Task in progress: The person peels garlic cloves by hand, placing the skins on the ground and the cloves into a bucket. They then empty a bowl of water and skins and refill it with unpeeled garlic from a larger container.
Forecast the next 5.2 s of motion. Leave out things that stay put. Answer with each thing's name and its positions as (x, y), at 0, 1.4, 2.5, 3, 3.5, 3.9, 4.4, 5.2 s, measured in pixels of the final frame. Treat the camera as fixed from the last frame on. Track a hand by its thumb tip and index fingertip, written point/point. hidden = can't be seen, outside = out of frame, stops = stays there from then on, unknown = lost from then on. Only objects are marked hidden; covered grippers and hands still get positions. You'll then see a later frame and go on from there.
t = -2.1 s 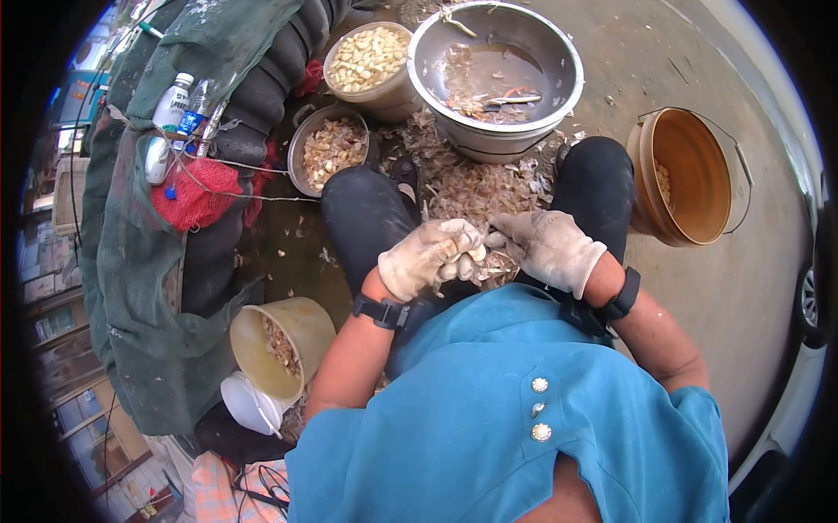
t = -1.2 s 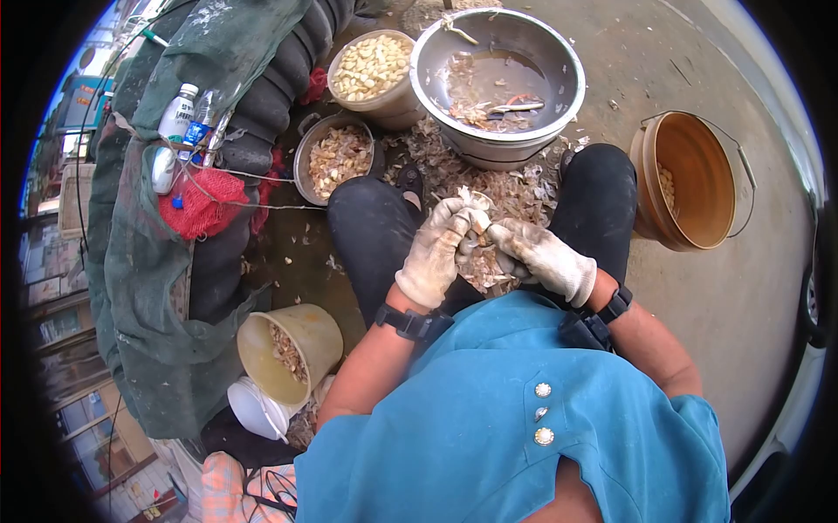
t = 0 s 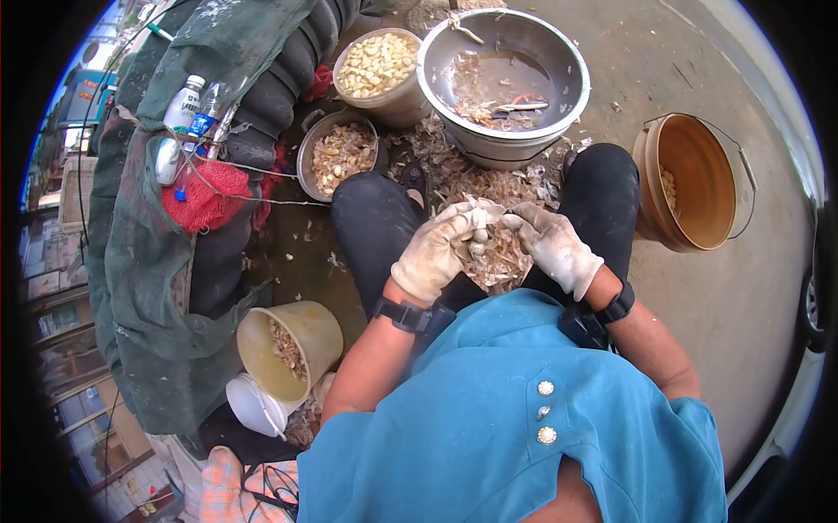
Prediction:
small dark-handled knife: hidden hidden (509, 220) (515, 213) (515, 220) (518, 219) (528, 211) (544, 199)
garlic clove: (498, 220) (536, 211) (478, 232) (483, 219) (487, 228) (490, 222) (592, 166) hidden
left hand: (468, 216)/(488, 207) (480, 216)/(490, 209) (466, 203)/(490, 209) (464, 210)/(486, 205) (481, 217)/(489, 223) (482, 220)/(494, 228) (451, 194)/(482, 200) (457, 187)/(489, 197)
right hand: (512, 225)/(506, 216) (545, 209)/(541, 216) (490, 236)/(490, 209) (496, 223)/(488, 226) (493, 234)/(495, 240) (498, 230)/(498, 238) (605, 173)/(596, 182) (527, 203)/(527, 211)

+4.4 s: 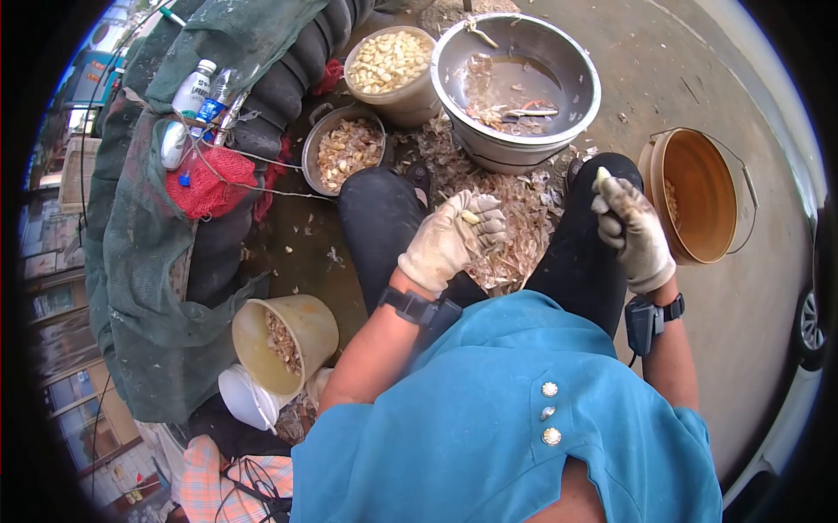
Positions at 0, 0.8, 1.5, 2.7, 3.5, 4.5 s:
small dark-handled knife: (537, 216) (553, 205) (518, 212) hidden hidden hidden
garlic clove: (470, 217) (473, 219) (492, 216) (493, 213) (503, 201) (503, 205)
left hand: (461, 194)/(491, 202) (467, 188)/(498, 199) (483, 211)/(494, 211) (471, 204)/(489, 208) (506, 213)/(506, 224) (507, 218)/(505, 223)
right hand: (615, 183)/(605, 191) (537, 208)/(535, 215) (493, 223)/(507, 227) (509, 207)/(494, 223) (516, 200)/(509, 220) (514, 202)/(502, 210)

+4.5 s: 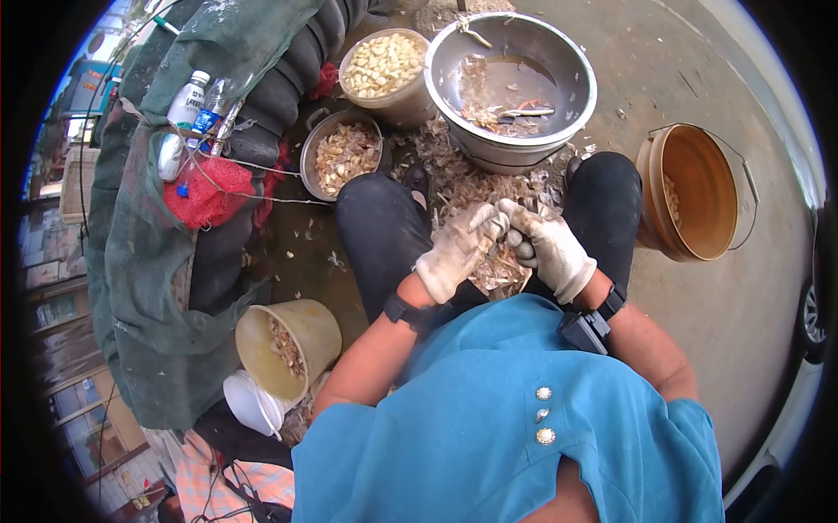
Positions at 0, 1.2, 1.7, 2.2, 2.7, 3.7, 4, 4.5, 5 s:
small dark-handled knife: hidden hidden hidden (528, 203) (591, 185) (690, 161) (570, 100) hidden hidden
left hand: (502, 223)/(501, 228) (504, 217)/(509, 225) (494, 213)/(504, 216) (486, 211)/(501, 208) (491, 207)/(500, 209) (421, 118)/(439, 129) (431, 106)/(442, 117) (426, 103)/(443, 106) (427, 100)/(444, 104)
right hand: (509, 207)/(498, 214) (516, 203)/(503, 208) (524, 195)/(512, 205) (503, 205)/(503, 212) (517, 192)/(506, 204) (673, 150)/(669, 158) (566, 107)/(571, 106) (529, 101)/(524, 100) (526, 105)/(521, 102)

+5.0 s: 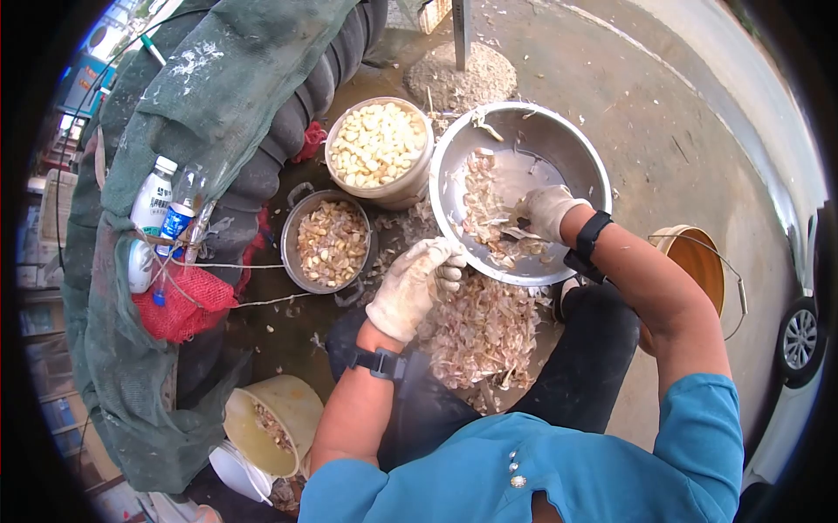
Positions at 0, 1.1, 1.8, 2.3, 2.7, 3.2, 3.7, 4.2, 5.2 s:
stainless steel bowl: (520, 194) (520, 194) (520, 194) (518, 192) (519, 193) (534, 182) (599, 95) (595, 82) (629, 47)
orange-handled scissors: (519, 231) (520, 233) (438, 263) (429, 259) (432, 262) (440, 258) (465, 254) (474, 224) (470, 187)
small dark-handled knife: hidden (530, 220) (576, 211) (606, 199) (615, 205) (637, 185) hidden hidden hidden
left hand: (437, 247)/(455, 248) (441, 249)/(459, 251) (434, 237)/(459, 243) (426, 233)/(446, 239) (431, 233)/(450, 241) (442, 232)/(459, 240) (462, 220)/(477, 231) (478, 199)/(489, 208) (473, 162)/(492, 177)
right hand: (535, 224)/(528, 216) (534, 234)/(535, 226) (557, 222)/(563, 218) (584, 200)/(595, 216) (594, 212)/(595, 226) (613, 191)/(614, 187) (674, 118)/(673, 123) (655, 113)/(658, 113) (672, 46)/(673, 46)

